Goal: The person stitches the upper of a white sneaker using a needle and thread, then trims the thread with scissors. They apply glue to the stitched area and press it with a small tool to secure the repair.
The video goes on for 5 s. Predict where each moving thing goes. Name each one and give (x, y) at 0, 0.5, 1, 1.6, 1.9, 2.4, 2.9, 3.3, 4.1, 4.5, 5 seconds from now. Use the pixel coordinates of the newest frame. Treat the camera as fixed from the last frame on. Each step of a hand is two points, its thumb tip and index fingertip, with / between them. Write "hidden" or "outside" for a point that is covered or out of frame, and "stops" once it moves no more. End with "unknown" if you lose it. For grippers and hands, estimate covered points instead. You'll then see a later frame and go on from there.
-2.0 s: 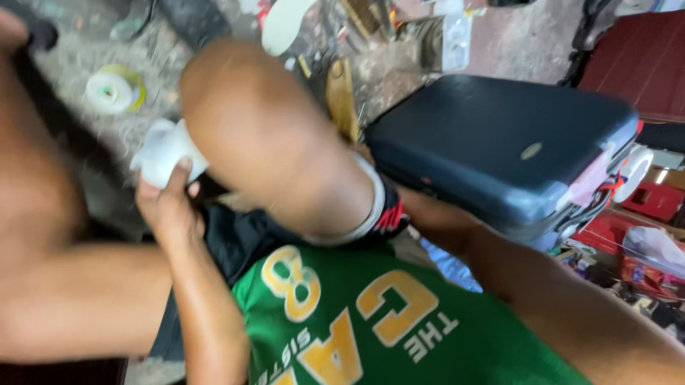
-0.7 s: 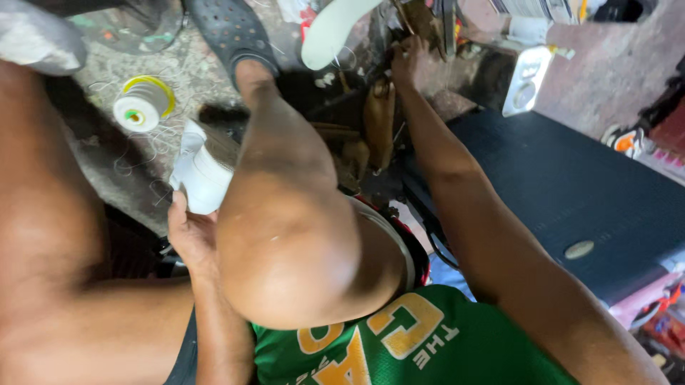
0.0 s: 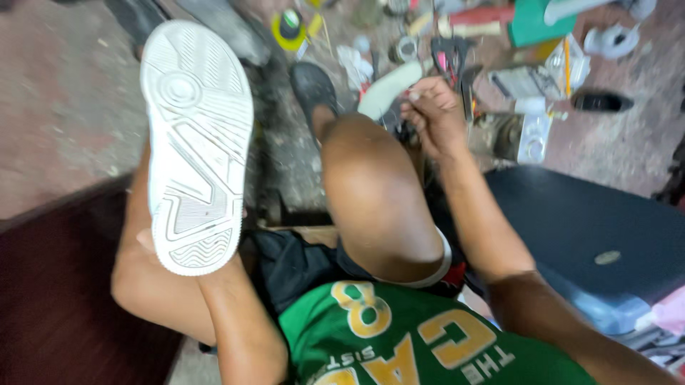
white sneaker: (197, 148) (130, 215) (121, 215) (117, 207) (114, 209) (126, 205) (123, 207) (131, 204) (138, 201) (138, 202) (130, 208)
small red sandpaper piece: (408, 97) (175, 228) (187, 206) (195, 201) (200, 199) (206, 195) hidden hidden (194, 152) hidden hidden
left hand: (175, 207)/(198, 146) (146, 237)/(161, 198) (177, 228)/(181, 205) (223, 218)/(194, 209) (220, 217)/(196, 211) (214, 212)/(191, 216) (222, 218)/(198, 220) (230, 223)/(210, 227) (230, 215)/(206, 221) (228, 208)/(203, 206) (203, 202)/(181, 202)
right hand: (413, 94)/(416, 90) (187, 232)/(183, 223) (194, 207)/(196, 201) (206, 204)/(205, 196) (197, 205)/(196, 196) (219, 207)/(222, 200) (209, 202)/(208, 197) (210, 200)/(210, 194) (210, 169)/(210, 163) (203, 198)/(204, 191) (204, 204)/(205, 197)

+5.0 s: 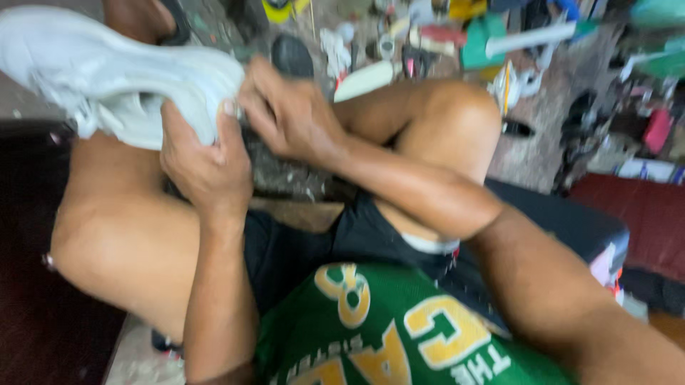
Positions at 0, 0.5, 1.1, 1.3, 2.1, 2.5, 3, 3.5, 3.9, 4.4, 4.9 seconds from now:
white sneaker: (123, 80) (134, 78) (161, 77) (155, 76) (184, 93) (205, 101) (212, 98) (212, 92) (211, 84) (228, 89) (232, 88)
small red sandpaper piece: hidden hidden (247, 21) (240, 71) hidden hidden hidden hidden hidden (257, 85) (260, 75)
left hand: (228, 98)/(193, 96) (252, 115)/(221, 112) (263, 128)/(234, 127) (256, 122)/(227, 119) (249, 106)/(217, 88) (252, 98)/(224, 83) (249, 87)/(230, 87) (256, 94)/(236, 90) (225, 87)/(196, 65) (229, 95)/(222, 73) (227, 92)/(221, 74)
right hand: (236, 95)/(242, 82) (244, 84)/(246, 73) (257, 41)/(254, 31) (256, 81)/(259, 71) (257, 77)/(266, 67) (259, 68)/(267, 60) (268, 81)/(274, 72) (269, 76)/(276, 64) (268, 102)/(273, 93) (262, 88)/(269, 77) (265, 55)/(273, 52)

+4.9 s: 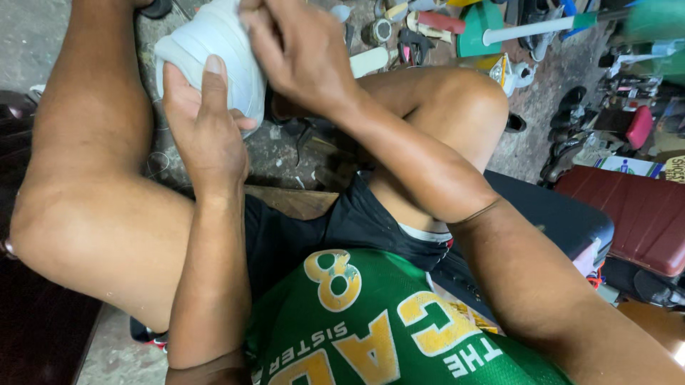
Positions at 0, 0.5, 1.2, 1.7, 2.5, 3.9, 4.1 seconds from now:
white sneaker: (214, 59) (223, 65) (219, 69) (220, 64) (194, 57) (187, 79) (189, 79)
left hand: (209, 63)/(201, 41) (216, 67)/(212, 40) (217, 67)/(218, 49) (220, 64)/(213, 35) (176, 54)/(178, 36) (247, 82)/(228, 81) (246, 81)/(227, 83)
right hand: (252, 20)/(261, 16) (250, 33)/(255, 24) (245, 52)/(253, 39) (255, 3)/outside (236, 69)/(244, 58) (241, 21)/(245, 6) (250, 33)/(254, 25)

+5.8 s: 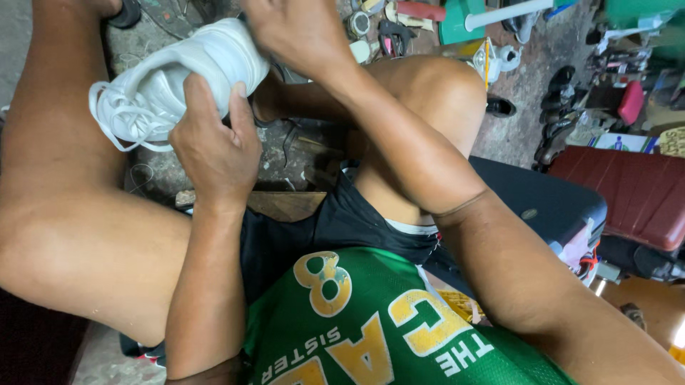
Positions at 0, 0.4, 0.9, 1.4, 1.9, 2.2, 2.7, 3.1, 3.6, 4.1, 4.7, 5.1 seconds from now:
white sneaker: (180, 83) (176, 87) (165, 65) (166, 66) (186, 69) (173, 60) (132, 54) (130, 59) (127, 49) (155, 52) (162, 49) (157, 56)
small red sandpaper piece: hidden hidden hidden (220, 31) (216, 37) (228, 37) (246, 37) (253, 51) (242, 43) hidden hidden hidden
left hand: (242, 89)/(220, 84) (240, 85)/(218, 84) (202, 67)/(185, 66) (194, 57)/(179, 48) (178, 66)/(169, 42) (174, 71)/(146, 37) (213, 85)/(142, 53) (228, 83)/(185, 74) (226, 97)/(197, 86) (244, 113)/(238, 109) (244, 107)/(237, 106) (239, 107)/(221, 94)
right hand: outside/(262, 7) (253, 48)/(259, 45) (249, 91)/(252, 82) (225, 48)/(232, 35) (237, 38)/(239, 36) (254, 15)/(247, 29) (221, 48)/(216, 21) (233, 60)/(231, 33) (252, 48)/(247, 31) (246, 50)/(251, 42) (254, 51)/(256, 45) (246, 53)/(253, 49)

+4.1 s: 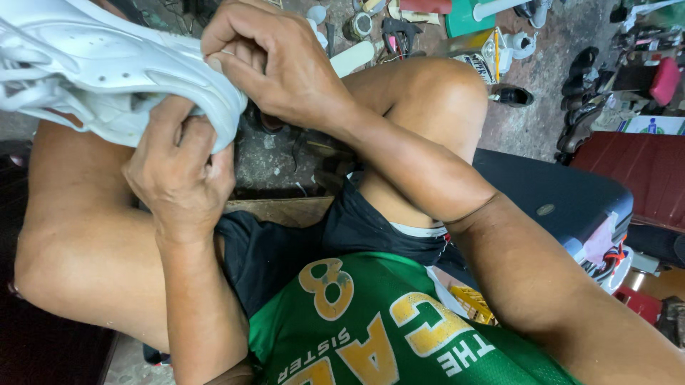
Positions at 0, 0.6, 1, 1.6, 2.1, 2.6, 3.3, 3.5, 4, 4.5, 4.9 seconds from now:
white sneaker: (120, 75) (125, 71) (122, 78) (103, 86) (114, 78) (103, 76) (163, 82) (157, 96) (154, 102) (149, 98) (160, 113)
left hand: (222, 125)/(213, 122) (221, 119)/(211, 119) (216, 119)/(194, 108) (203, 118)/(171, 111) (221, 123)/(196, 114) (203, 115)/(171, 112) (173, 104)/(163, 91) (139, 104)/(141, 95) (120, 107)/(122, 88) (108, 105)/(112, 81) (110, 107)/(118, 83)
right hand: (214, 60)/(217, 51) (221, 60)/(221, 54) (215, 63)/(221, 58) (228, 77)/(229, 70) (206, 59)/(209, 52) (220, 83)/(223, 82) (199, 65)/(198, 58) (197, 81)/(197, 79) (198, 109)/(200, 104) (207, 120)/(209, 112) (214, 127)/(181, 34)

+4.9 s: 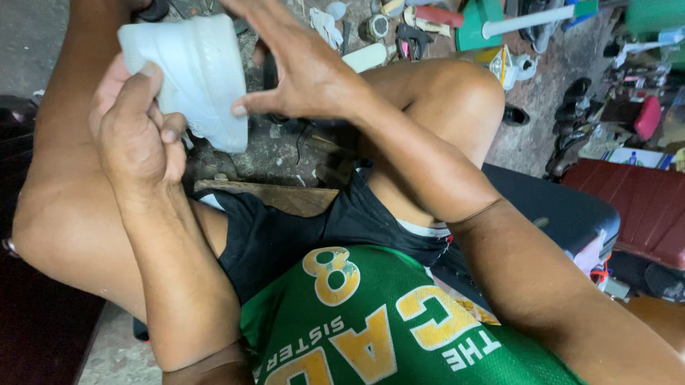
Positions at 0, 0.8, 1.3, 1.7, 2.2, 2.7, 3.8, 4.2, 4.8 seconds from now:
white sneaker: (193, 77) (211, 77) (209, 62) (216, 61) (209, 48) (232, 39) (222, 30) (203, 45) (167, 55)
small translucent glue bottle: (336, 10) (336, 10) (336, 10) (336, 10) (336, 10) (336, 10) (355, 10) outside (318, 52)
left hand: (144, 62)/(156, 40) (57, 22)/(70, 20) (141, 20)/(181, 52) (221, 46)/(226, 47) (204, 36)/(206, 37) (210, 15)/(225, 34) (260, 72)/(234, 43) (236, 60)/(211, 49) (193, 47)/(190, 75)
right hand: (242, 100)/(230, 1) (259, 12)/(257, 10) (248, 82)/outside (248, 98)/(238, 14) (357, 215)/(364, 122) (490, 60)/(490, 39) (353, 6)/(353, 10) outside (332, 61)/(314, 32)

